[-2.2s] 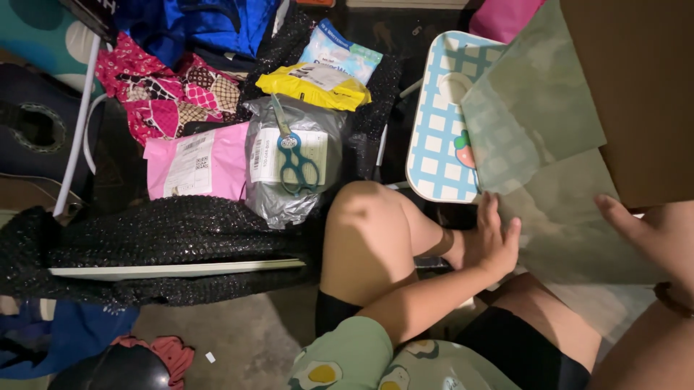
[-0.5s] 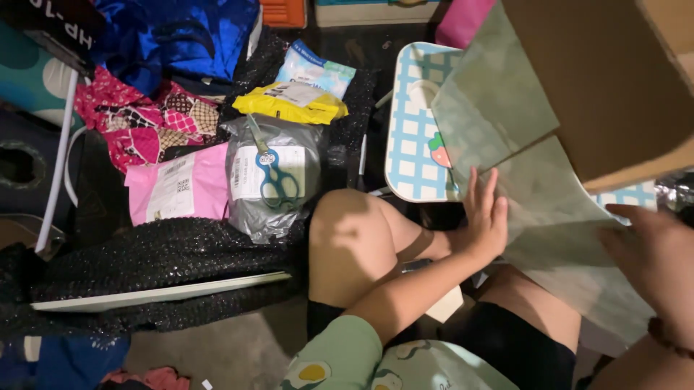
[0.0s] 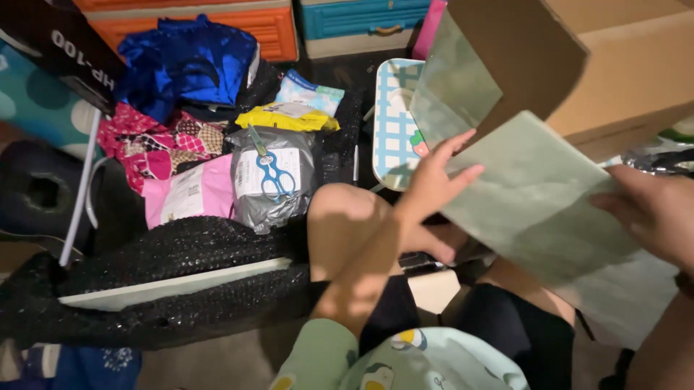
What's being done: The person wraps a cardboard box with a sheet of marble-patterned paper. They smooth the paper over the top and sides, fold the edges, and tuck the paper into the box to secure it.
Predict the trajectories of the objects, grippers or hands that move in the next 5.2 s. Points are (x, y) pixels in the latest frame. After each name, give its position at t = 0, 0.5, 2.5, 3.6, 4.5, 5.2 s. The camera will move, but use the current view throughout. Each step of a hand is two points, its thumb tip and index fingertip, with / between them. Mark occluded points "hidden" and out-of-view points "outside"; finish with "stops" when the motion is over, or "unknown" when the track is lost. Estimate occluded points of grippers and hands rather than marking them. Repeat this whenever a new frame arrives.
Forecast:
green marble-patterned paper sheet: (558, 217) (530, 145) outside (556, 202) (504, 178) (517, 175)
left hand: (480, 169)/(470, 130) (294, 125)/(290, 107) outside (433, 145)/(426, 135) (476, 158)/(459, 136) (464, 161)/(463, 141)
right hand: (596, 197)/(601, 182) outside outside (597, 298)/(593, 282) (518, 142)/(514, 111) (536, 115)/(529, 90)

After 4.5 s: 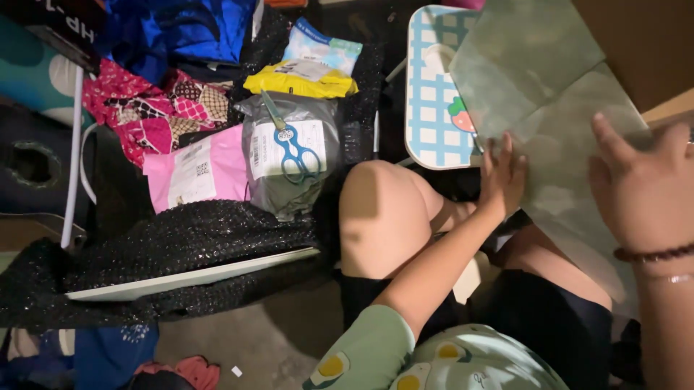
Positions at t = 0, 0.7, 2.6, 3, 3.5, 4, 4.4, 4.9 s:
green marble-patterned paper sheet: (569, 195) (586, 192) (624, 212) (599, 222) (589, 219) (572, 223) (558, 200) (533, 191)
brown cardboard box: (645, 49) (645, 49) (645, 49) (645, 49) (645, 49) (637, 41) (595, 56) (590, 62)
left hand: (526, 158)/(504, 129) (510, 160)/(509, 137) (583, 138)/(586, 133) (518, 158)/(499, 125) (525, 179)/(495, 149) (518, 176)/(493, 140) (496, 187)/(468, 153) (489, 181)/(468, 151)
right hand: (604, 163)/(606, 124) (630, 124)/(625, 92) outside (681, 251)/outside (645, 213)/(685, 177) (606, 90)/(623, 82) (572, 128)/(598, 153) (535, 139)/(558, 107)

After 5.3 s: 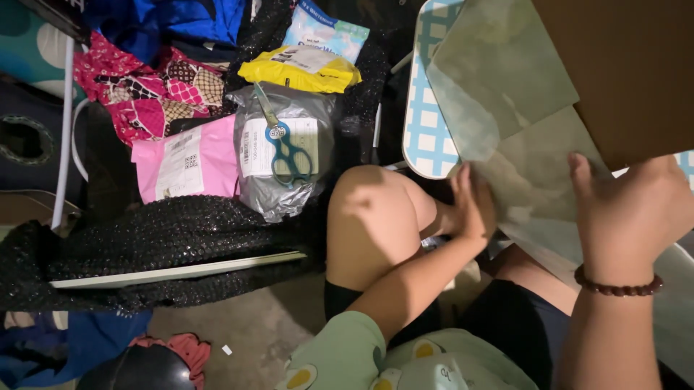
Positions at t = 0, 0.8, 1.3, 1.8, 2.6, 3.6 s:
green marble-patterned paper sheet: (548, 211) (651, 266) (672, 280) (640, 257) (679, 184) (647, 140)
brown cardboard box: (623, 76) (644, 55) (642, 53) (659, 70) (641, 52) (641, 52)
left hand: (483, 180)/(470, 160) (542, 166)/(533, 118) (564, 115)/(562, 49) (567, 118)/(561, 46) (527, 192)/(519, 148) (519, 181)/(501, 134)
right hand: (575, 168)/(617, 154) (567, 164)/(615, 153) (560, 168)/(612, 160) outside (691, 180)/outside (681, 141)/(666, 131)

